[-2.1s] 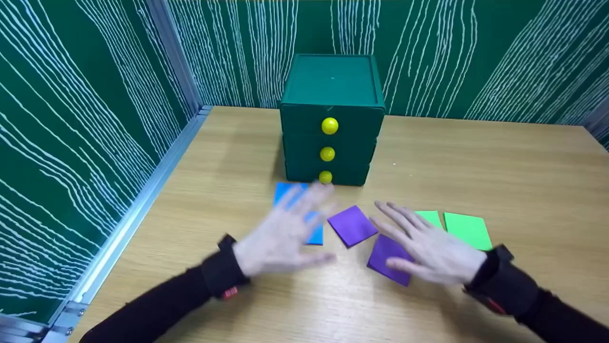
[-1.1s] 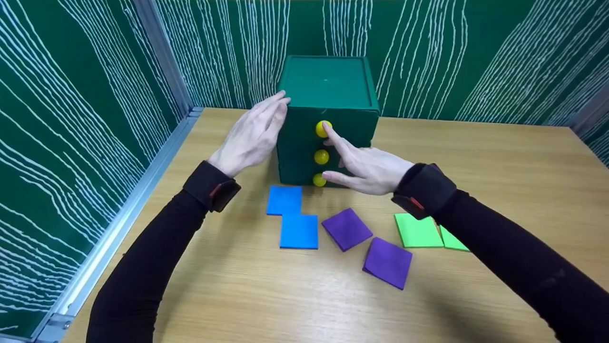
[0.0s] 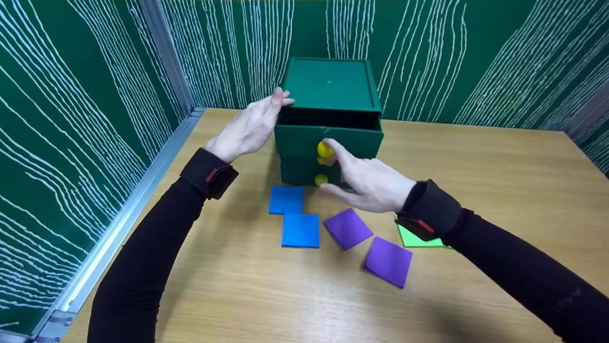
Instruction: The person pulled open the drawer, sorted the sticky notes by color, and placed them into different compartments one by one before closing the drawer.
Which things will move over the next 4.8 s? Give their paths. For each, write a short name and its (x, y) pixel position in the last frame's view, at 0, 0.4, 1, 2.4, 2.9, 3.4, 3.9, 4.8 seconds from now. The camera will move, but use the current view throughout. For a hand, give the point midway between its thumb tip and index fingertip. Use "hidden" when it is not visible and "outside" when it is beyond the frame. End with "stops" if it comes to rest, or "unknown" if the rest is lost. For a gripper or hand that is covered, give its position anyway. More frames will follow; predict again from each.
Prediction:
green drawer with yellow knob: (325, 146) (325, 164) (328, 173) stops
blue sticky note pad: (301, 231) (301, 231) (301, 231) (306, 243) (329, 129) (319, 124) (312, 149) (312, 149)
right hand: (333, 162) (333, 185) (323, 249) (317, 240) (349, 138) (338, 128) (336, 130) (294, 238)

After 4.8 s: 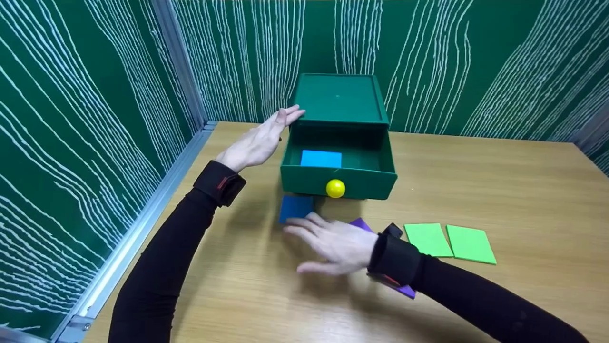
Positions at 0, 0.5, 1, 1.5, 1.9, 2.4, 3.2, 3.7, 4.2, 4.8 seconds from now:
blue sticky note pad: (297, 210) (294, 211) (299, 246) (310, 256) (309, 276) (316, 270) (350, 138) (354, 141) (345, 160) (345, 160)
right hand: (303, 247) (300, 224) (313, 259) (318, 255) (324, 273) (332, 267) (370, 146) (373, 148) (370, 155) (373, 187)

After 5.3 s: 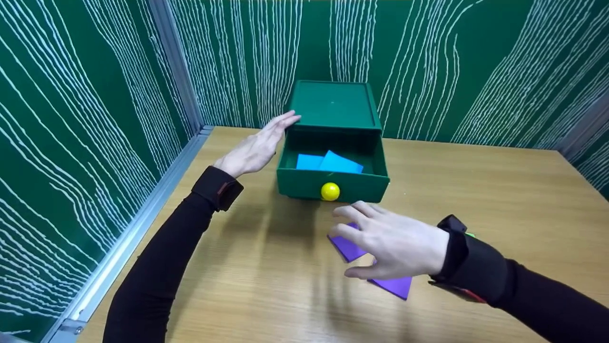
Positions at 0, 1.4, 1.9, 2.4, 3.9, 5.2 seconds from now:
green drawer with yellow knob: (330, 187) (333, 164) (332, 148) (331, 143) stops
green drawer with yellow knob: hidden (328, 174) (328, 174) (327, 170) (325, 211) (327, 212)
purple sticky note pad: (393, 282) (393, 282) (393, 282) (393, 282) (393, 282) (375, 256)
left hand: (305, 120) (304, 118) (304, 119) (303, 119) (292, 138) (291, 138)
right hand: (351, 253) (352, 212) (350, 193) (341, 184) (338, 233) (395, 264)

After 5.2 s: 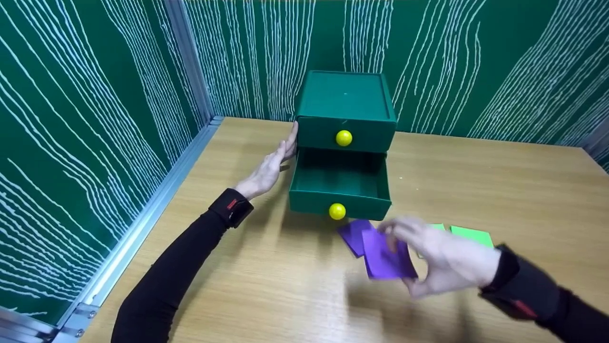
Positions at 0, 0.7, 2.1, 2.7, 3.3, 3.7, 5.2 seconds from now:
purple sticky note pad: (388, 254) (328, 170) (317, 183) stops
purple sticky note pad: (356, 236) (356, 236) (356, 236) (360, 237) (372, 262) (377, 273) (355, 168)
right hand: (408, 262) (347, 179) (382, 248) (376, 242) (388, 267) (396, 276) (376, 175)

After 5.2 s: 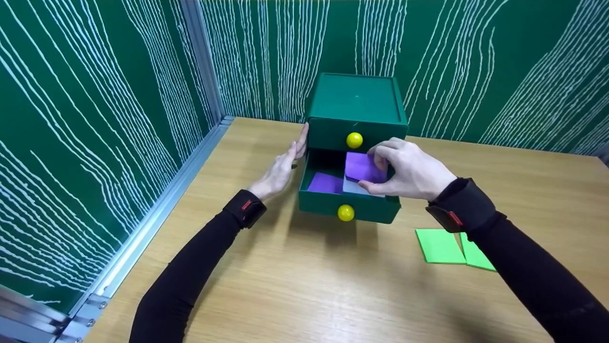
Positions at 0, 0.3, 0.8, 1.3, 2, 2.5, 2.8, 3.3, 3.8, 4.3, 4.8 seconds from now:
green drawer with yellow knob: (346, 209) (346, 209) (346, 209) (346, 209) (349, 194) (348, 166) stops
green drawer with yellow knob: hidden hidden hidden hidden hidden (344, 188) (344, 188) (344, 188) (343, 193) (343, 222) (340, 243)
purple sticky note pad: (365, 171) (365, 172) (362, 187) (362, 187) (362, 187) hidden hidden hidden hidden hidden hidden
right hand: (385, 179) (384, 185) (391, 194) (376, 266) (376, 234) (366, 198) (365, 194) (354, 201) (350, 208) (353, 241) (352, 268)

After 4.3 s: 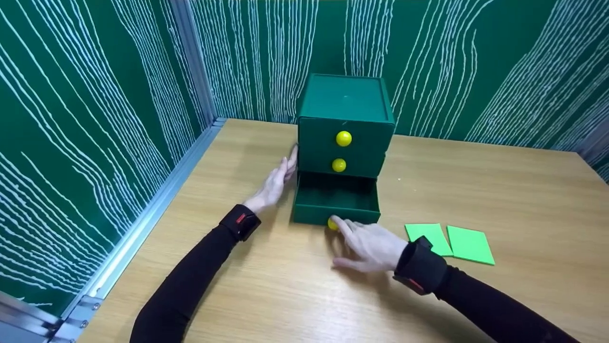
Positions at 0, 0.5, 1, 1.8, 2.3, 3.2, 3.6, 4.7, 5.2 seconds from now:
green drawer with yellow knob: (334, 218) (332, 239) stops
green sticky note pad: (428, 237) (428, 237) (428, 237) (420, 241) (383, 212) (320, 216) stops
green sticky note pad: (470, 245) (470, 245) (470, 245) (470, 245) (470, 245) (470, 245) (469, 245) (467, 246) (427, 205)
right hand: (344, 237) (344, 263) (413, 260) (429, 245) (395, 217) (331, 214) (372, 210) (476, 253) (439, 217)

